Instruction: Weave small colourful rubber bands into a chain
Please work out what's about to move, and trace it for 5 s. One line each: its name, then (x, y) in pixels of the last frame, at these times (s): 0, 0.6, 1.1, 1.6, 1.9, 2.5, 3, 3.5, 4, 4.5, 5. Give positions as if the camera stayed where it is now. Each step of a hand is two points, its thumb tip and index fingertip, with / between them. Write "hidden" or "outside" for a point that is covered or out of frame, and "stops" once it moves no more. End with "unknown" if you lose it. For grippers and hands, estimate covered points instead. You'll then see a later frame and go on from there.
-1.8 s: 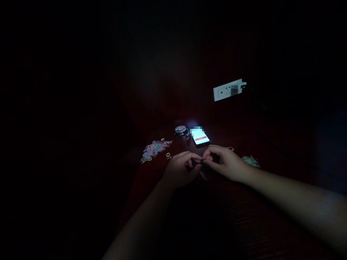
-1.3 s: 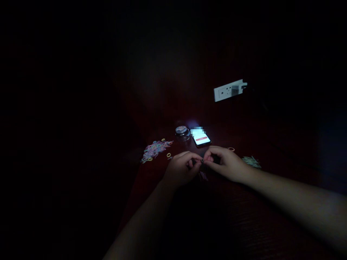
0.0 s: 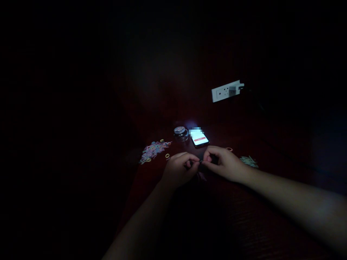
left hand: (197, 164)/(198, 162) (198, 163)/(199, 162) (197, 164)/(201, 162) (197, 165)/(199, 165) (197, 164)/(198, 164) (196, 164)/(197, 164) (167, 157)/(170, 157) (168, 160)/(170, 158) (169, 158)/(169, 160) (171, 159)/(171, 159) (173, 159)/(172, 157)

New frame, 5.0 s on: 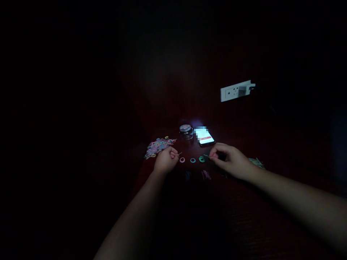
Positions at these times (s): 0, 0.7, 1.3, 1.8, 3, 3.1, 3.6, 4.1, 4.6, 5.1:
light green rubber band: (207, 156) (231, 157) (252, 159) hidden hidden hidden hidden hidden hidden hidden
light green rubber band: (179, 154) (179, 152) (180, 153) (199, 155) (209, 158) stops
left hand: (177, 156)/(177, 154) (175, 156)/(177, 155) (178, 154)/(178, 153) (195, 157)/(192, 154) (203, 160)/(201, 157) (204, 160)/(201, 157) (204, 161)/(202, 158) (204, 161)/(203, 158) (206, 165)/(206, 162) (205, 163)/(206, 164)
right hand: (211, 157)/(212, 159) (231, 152)/(231, 153) (254, 159)/(252, 160) (243, 148)/(239, 149) (215, 160)/(215, 159) (215, 160)/(214, 160) (216, 161)/(215, 162) (217, 161)/(217, 163) (217, 161)/(217, 162) (217, 161)/(215, 161)

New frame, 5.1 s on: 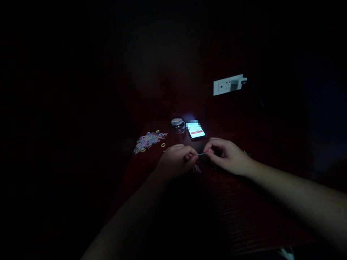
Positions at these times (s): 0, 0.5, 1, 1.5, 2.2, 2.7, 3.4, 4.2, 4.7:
light green rubber band: (201, 154) (200, 155) (201, 155) (201, 156) (201, 153) (201, 154) (201, 155) (201, 155) (235, 146)
left hand: (196, 157)/(196, 157) (196, 158)/(196, 158) (196, 158)/(196, 157) (197, 160)/(197, 159) (163, 150)/(164, 146) (164, 150)/(165, 147) (167, 149)/(166, 144) (168, 150)/(166, 145) (165, 150)/(165, 150)
right hand: (207, 154)/(206, 155) (206, 156)/(205, 157) (208, 156)/(207, 157) (208, 156)/(207, 157) (207, 154)/(208, 155) (207, 154)/(208, 156) (206, 155)/(208, 157) (207, 155)/(207, 156) (241, 148)/(239, 149)

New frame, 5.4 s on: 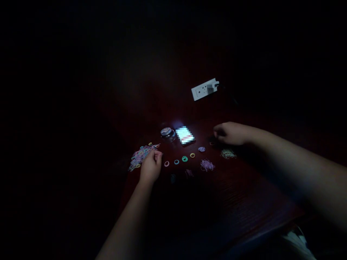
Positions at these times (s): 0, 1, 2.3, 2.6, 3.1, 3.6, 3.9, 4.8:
light blue rubber band: (162, 154) (190, 163) (191, 159) (191, 159) (190, 162) stops
left hand: (161, 155)/(162, 156) (190, 163)/(186, 163) (188, 162)/(187, 161) (187, 162)/(186, 162) (188, 163)/(186, 163) (187, 163)/(184, 165) (184, 164)/(181, 167) (182, 163)/(180, 165)
right hand: (219, 140)/(218, 141) (194, 161)/(192, 163) (195, 158)/(195, 161) (196, 158)/(196, 161) (194, 163)/(193, 162) (196, 160)/(197, 162) (196, 160)/(196, 162) (195, 162)/(193, 161)

